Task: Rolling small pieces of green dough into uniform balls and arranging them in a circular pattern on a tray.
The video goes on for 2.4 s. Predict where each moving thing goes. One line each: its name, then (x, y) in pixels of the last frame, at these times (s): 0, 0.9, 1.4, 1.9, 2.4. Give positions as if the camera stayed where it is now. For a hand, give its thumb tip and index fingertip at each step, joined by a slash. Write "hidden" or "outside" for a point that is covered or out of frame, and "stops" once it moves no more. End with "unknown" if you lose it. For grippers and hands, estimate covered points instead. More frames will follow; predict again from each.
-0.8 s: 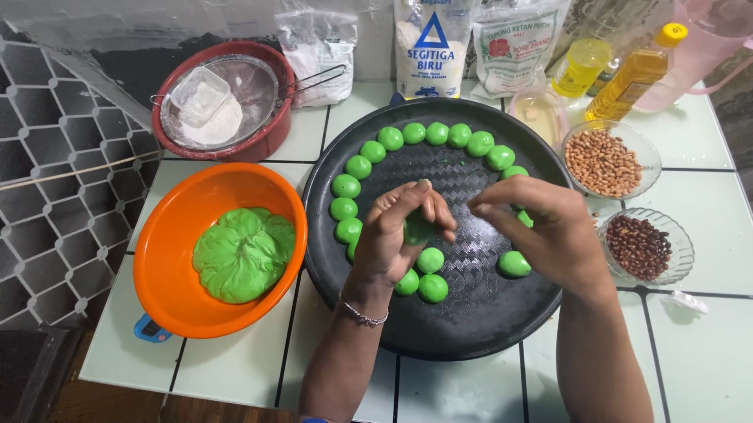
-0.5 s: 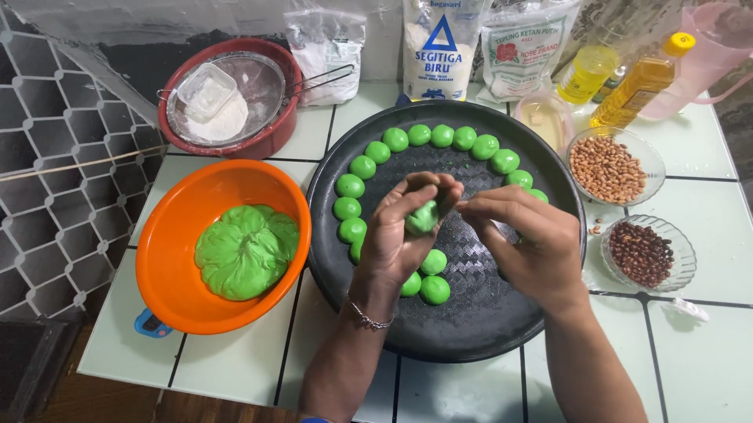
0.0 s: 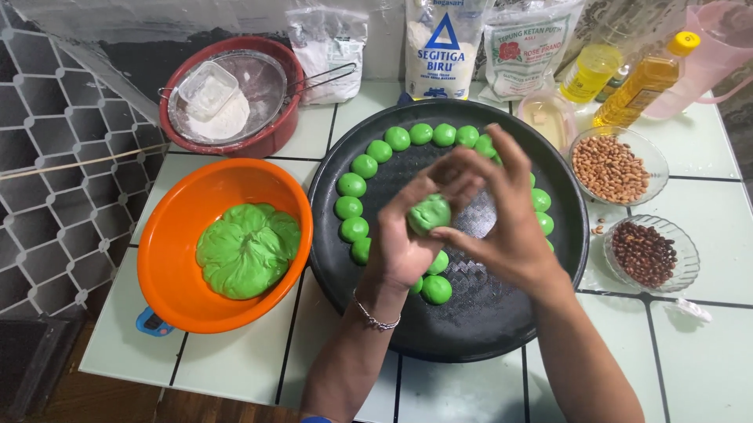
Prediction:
small green dough ball: (429, 214) hidden hidden (458, 218) hidden
left hand: (430, 187)/(456, 156) (416, 165)/(464, 146) (391, 175)/(473, 161) (393, 167)/(474, 157) (397, 174)/(476, 154)
right hand: (435, 227)/(459, 148) (406, 250)/(397, 193) (432, 228)/(423, 177) (453, 234)/(437, 174) (438, 252)/(406, 211)

